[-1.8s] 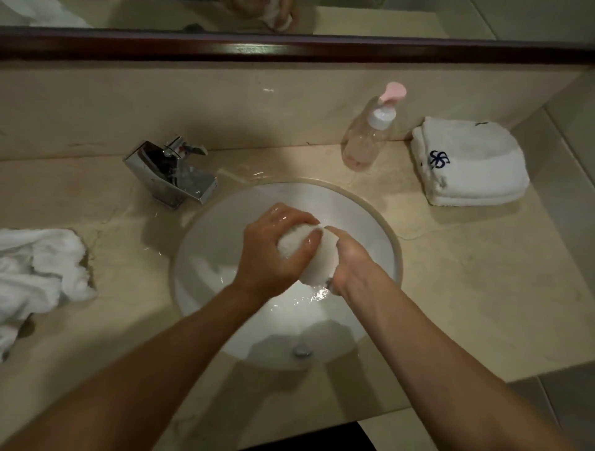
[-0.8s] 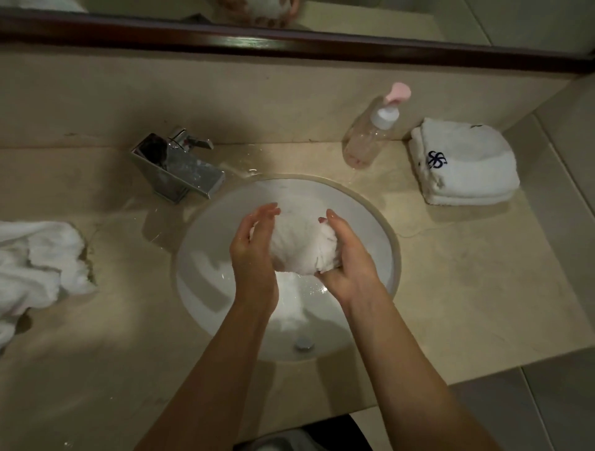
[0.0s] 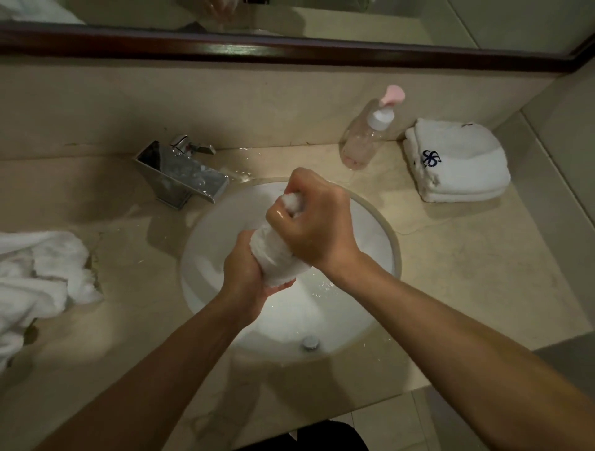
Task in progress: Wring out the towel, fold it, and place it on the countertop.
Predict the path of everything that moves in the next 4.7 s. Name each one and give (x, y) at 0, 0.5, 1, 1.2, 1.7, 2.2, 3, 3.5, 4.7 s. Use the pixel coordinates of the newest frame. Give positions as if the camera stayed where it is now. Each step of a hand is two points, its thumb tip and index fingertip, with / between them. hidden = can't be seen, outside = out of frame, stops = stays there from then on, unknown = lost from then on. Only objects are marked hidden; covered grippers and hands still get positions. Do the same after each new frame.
white towel with red logo: (278, 249) (321, 238) (521, 225) (569, 215) outside outside outside outside outside
left hand: (263, 232)/(282, 236) (312, 206)/(340, 231) (541, 239)/(498, 193) (581, 269)/outside outside outside outside outside outside
right hand: (282, 199)/(292, 202) (318, 196)/(327, 196) (589, 161)/(583, 178) outside/(580, 172) outside outside outside outside outside

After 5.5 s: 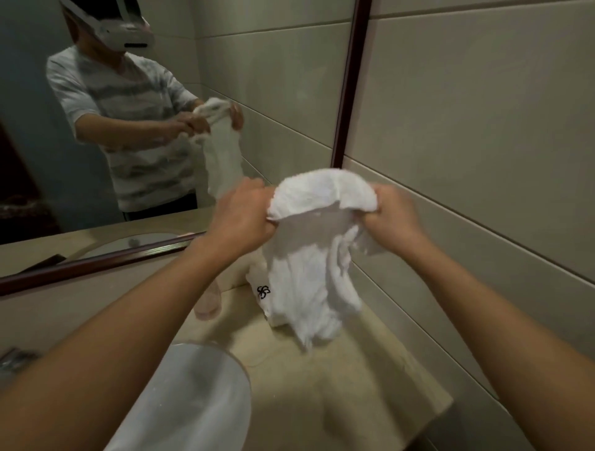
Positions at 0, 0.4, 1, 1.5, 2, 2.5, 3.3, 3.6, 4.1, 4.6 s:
white towel with red logo: (314, 249) (320, 334) (316, 403) (310, 392) (307, 387) (302, 387) (300, 385) (297, 378) (302, 369) (301, 384)
left hand: (275, 211)/(270, 209) (276, 342)/(278, 331) (272, 374)/(274, 369) (273, 332)/(271, 336) (261, 339)/(262, 339) (268, 346)/(257, 351) (270, 331)/(257, 340) (288, 336)/(288, 340) (287, 356)/(293, 351) (276, 371)/(281, 366)
right hand: (354, 208)/(348, 205) (339, 350)/(341, 326) (352, 374)/(355, 390) (340, 371)/(340, 380) (341, 358)/(339, 369) (335, 356)/(335, 366) (337, 361)/(346, 376) (300, 354)/(297, 315) (313, 358)/(316, 346) (311, 380)/(301, 357)

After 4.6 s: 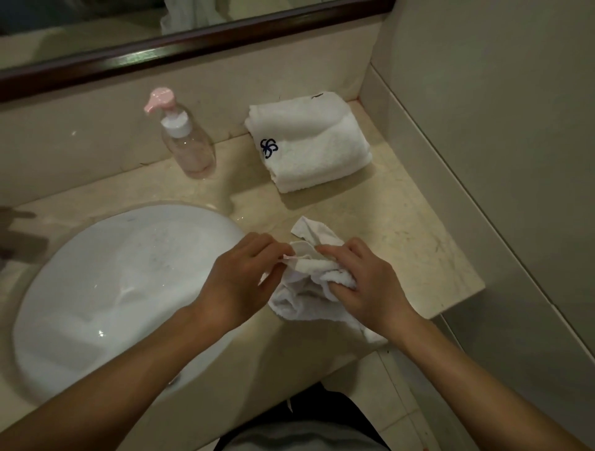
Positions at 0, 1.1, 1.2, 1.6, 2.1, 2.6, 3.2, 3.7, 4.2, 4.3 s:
white towel with red logo: (312, 277) (320, 291) (321, 290) (310, 284) (319, 291) (307, 288) (300, 279) (311, 280) (316, 285) (316, 287)
left hand: (281, 260)/(288, 254) (291, 235)/(295, 244) (287, 237)/(291, 241) (282, 240)/(294, 239) (303, 273)/(304, 248) (290, 251)/(272, 260) (233, 216)/(244, 219) (289, 226)/(283, 241) (317, 234)/(310, 232) (316, 240)/(319, 235)
right hand: (326, 275)/(316, 243) (340, 267)/(315, 267) (332, 266)/(320, 270) (314, 263)/(322, 273) (323, 255)/(327, 265) (319, 256)/(321, 265) (343, 299)/(343, 261) (326, 268)/(336, 248) (327, 265)/(340, 228) (345, 269)/(344, 262)

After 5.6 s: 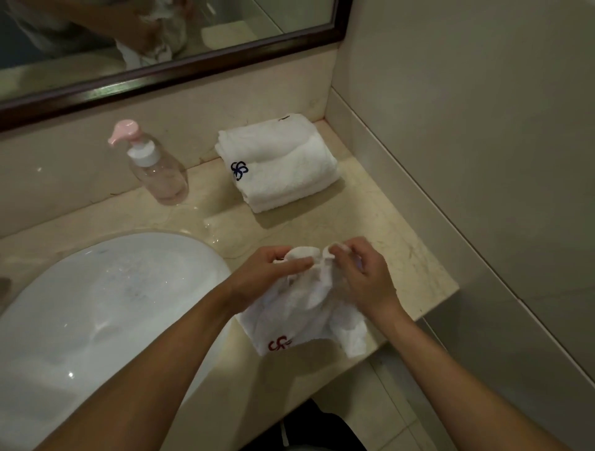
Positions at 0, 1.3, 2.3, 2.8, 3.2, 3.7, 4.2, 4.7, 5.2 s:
white towel with red logo: (303, 305) (301, 323) (312, 245) (320, 205) (296, 202) (278, 173) (260, 209) (243, 164) (276, 226)
left hand: (310, 259)/(313, 265) (303, 264)/(314, 276) (235, 181)/(233, 198) (122, 103)/(133, 117) (86, 110)/(77, 145) (89, 87)/(110, 111) (187, 7)/outside (252, 39)/outside (261, 107)/(251, 90)
right hand: (334, 246)/(337, 260) (303, 247)/(293, 236) (410, 156)/(411, 174) (558, 43)/(528, 108) (545, 51)/(559, 97) outside outside outside/(235, 21) (265, 78)/(269, 92)

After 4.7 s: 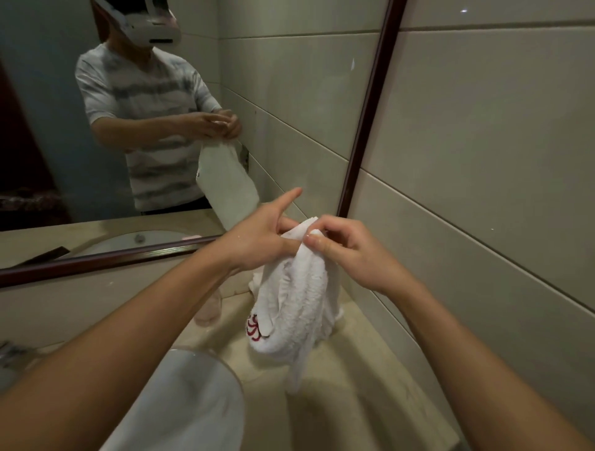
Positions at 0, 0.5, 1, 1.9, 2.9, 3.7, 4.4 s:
white towel with red logo: (296, 299) (307, 335) (316, 352) (317, 330) (332, 333) (321, 312) (306, 316)
left hand: (306, 250)/(298, 186) (305, 274)/(302, 266) (287, 314)/(274, 314) (278, 292)/(283, 296) (270, 323)/(282, 322) (292, 299)/(286, 288) (295, 266)/(283, 266)
right hand: (304, 236)/(304, 247) (310, 264)/(310, 268) (317, 277)/(316, 284) (345, 272)/(344, 280) (368, 268)/(367, 279) (374, 251)/(366, 248) (350, 276)/(340, 271)

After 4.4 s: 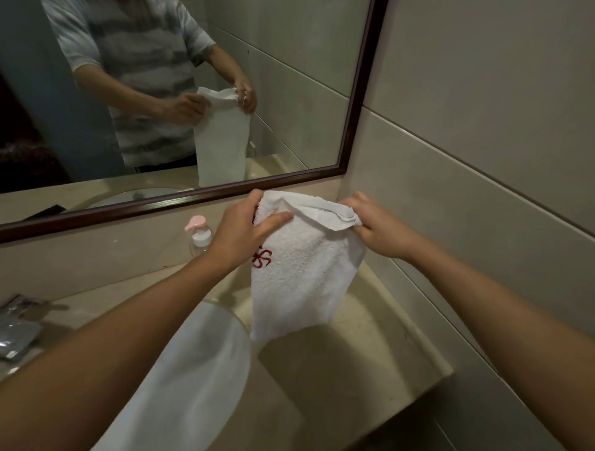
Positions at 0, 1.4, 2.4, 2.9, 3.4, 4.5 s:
white towel with red logo: (302, 262) (311, 338) (314, 338) stops
left hand: (288, 211)/(276, 212) (301, 322)/(298, 334) (298, 305)/(297, 323) (300, 296)/(296, 316) (297, 300)/(298, 317) (302, 295)/(296, 319)
right hand: (347, 222)/(338, 217) (326, 329)/(328, 317) (337, 312)/(350, 311) (332, 317)/(336, 312) (333, 318)/(332, 307) (339, 318)/(342, 304)

